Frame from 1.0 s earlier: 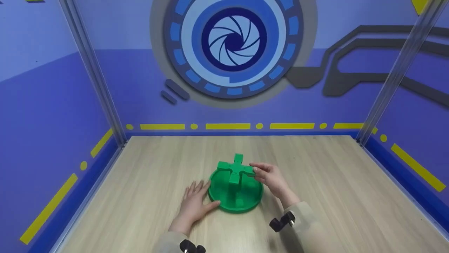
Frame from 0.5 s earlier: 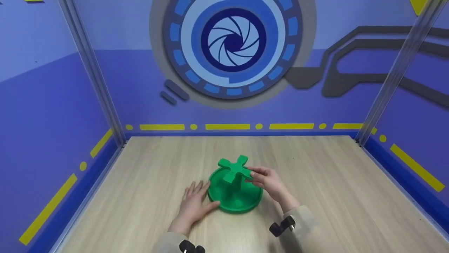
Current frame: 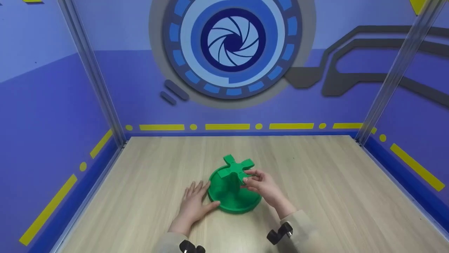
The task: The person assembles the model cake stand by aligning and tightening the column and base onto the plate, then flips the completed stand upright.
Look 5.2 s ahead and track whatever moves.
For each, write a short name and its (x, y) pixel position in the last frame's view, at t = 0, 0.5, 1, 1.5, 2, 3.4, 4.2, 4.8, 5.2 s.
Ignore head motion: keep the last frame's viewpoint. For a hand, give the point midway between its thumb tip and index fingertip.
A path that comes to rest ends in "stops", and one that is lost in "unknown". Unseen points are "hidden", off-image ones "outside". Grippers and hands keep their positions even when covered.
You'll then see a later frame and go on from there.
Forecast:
right hand: (247, 177) (242, 180) (242, 180) (257, 176) (261, 166) (250, 173) (250, 175) (251, 174) (260, 175)

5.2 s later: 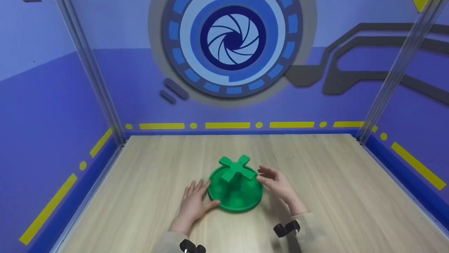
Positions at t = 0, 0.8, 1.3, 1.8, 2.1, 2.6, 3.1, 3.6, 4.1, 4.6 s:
green cross-shaped stand base: (236, 167) (236, 167) (236, 167) (235, 164) (237, 159) (233, 148) (233, 143) hidden hidden hidden
green round plate: (235, 189) (235, 189) (236, 189) (235, 187) (236, 182) (235, 177) (236, 171) (237, 170) (236, 173) (237, 175)
right hand: (260, 174) (260, 193) unknown

